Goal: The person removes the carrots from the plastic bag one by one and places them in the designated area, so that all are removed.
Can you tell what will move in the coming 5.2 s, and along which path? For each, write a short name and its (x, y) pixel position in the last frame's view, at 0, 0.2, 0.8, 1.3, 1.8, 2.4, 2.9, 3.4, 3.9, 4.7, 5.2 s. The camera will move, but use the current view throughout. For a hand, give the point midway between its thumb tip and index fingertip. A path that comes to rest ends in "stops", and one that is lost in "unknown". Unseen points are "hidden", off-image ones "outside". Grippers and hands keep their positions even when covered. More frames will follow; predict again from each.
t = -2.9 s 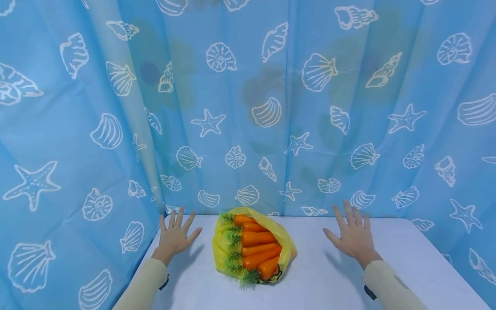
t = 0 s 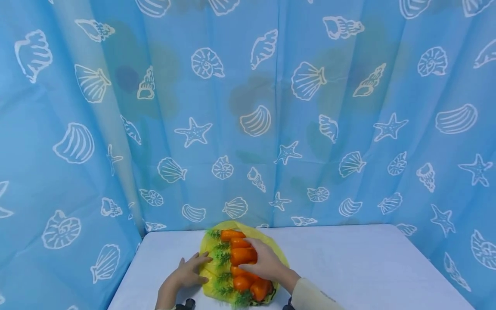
orange carrot with green top: (246, 256) (246, 256) (246, 257) (245, 257) (245, 257) (244, 257) (240, 247) (237, 237) (244, 225) (257, 222) (266, 223)
right hand: (245, 247) (244, 248) (242, 254) (242, 254) (241, 255) (241, 254) (237, 243) (236, 232) (242, 220) (254, 212) (264, 214)

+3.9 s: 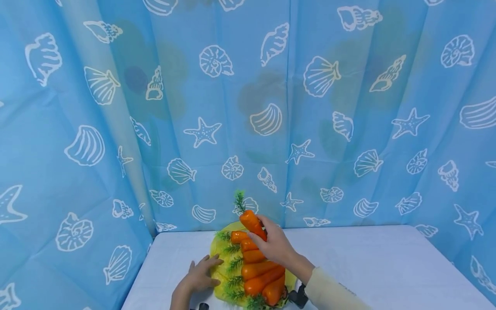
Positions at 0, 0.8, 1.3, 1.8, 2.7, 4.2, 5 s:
orange carrot with green top: (256, 227) (269, 224) (278, 225) (295, 224) (308, 232) (311, 248) (309, 252)
right hand: (253, 222) (265, 213) (275, 215) (293, 215) (306, 223) (310, 239) (308, 241)

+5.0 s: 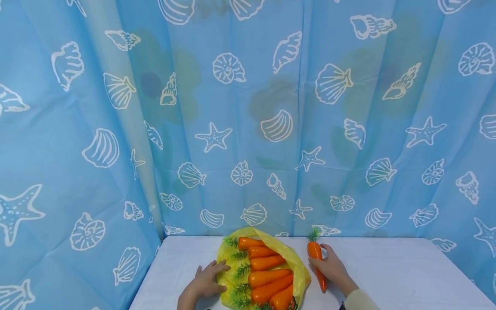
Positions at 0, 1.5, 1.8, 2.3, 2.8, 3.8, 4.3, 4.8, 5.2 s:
right hand: (317, 250) (317, 250) (318, 250) (320, 249) (328, 241) (318, 237) (304, 239) (291, 245) (280, 250)

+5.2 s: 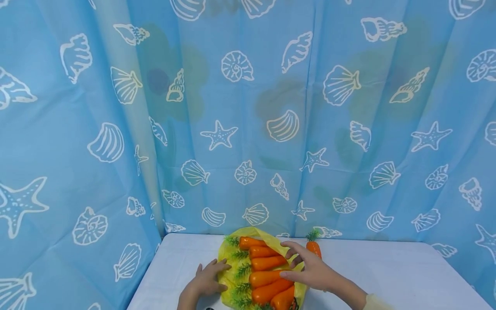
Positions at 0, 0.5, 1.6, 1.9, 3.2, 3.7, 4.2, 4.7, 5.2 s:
orange carrot with green top: (284, 299) (284, 299) (284, 299) (284, 299) (283, 298) (283, 298) (282, 299) (280, 286) (274, 265)
right hand: (283, 251) (275, 258) (276, 284) (277, 290) (273, 295) unknown

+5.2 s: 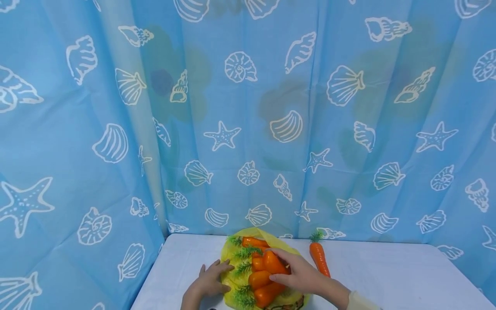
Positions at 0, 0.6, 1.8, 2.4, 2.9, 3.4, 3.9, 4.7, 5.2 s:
orange carrot with green top: (277, 266) (281, 255) (317, 244) (328, 245) (333, 248) (335, 250) (337, 251) (344, 253) (346, 256)
right hand: (269, 258) (272, 243) (306, 230) (316, 229) (321, 233) (324, 236) (326, 235) (334, 236) (338, 240)

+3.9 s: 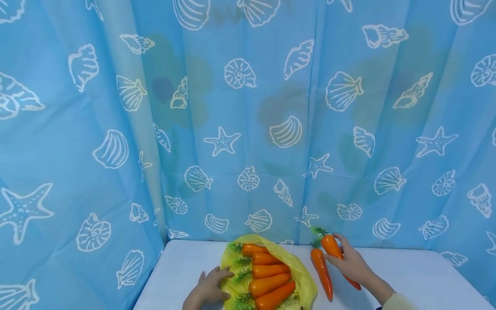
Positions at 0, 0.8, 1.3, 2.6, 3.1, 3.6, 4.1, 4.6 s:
orange carrot with green top: (338, 257) (346, 259) (348, 262) (350, 268) (348, 268) (343, 269) stops
right hand: (327, 241) (335, 242) (340, 246) (344, 254) (342, 255) (338, 256) stops

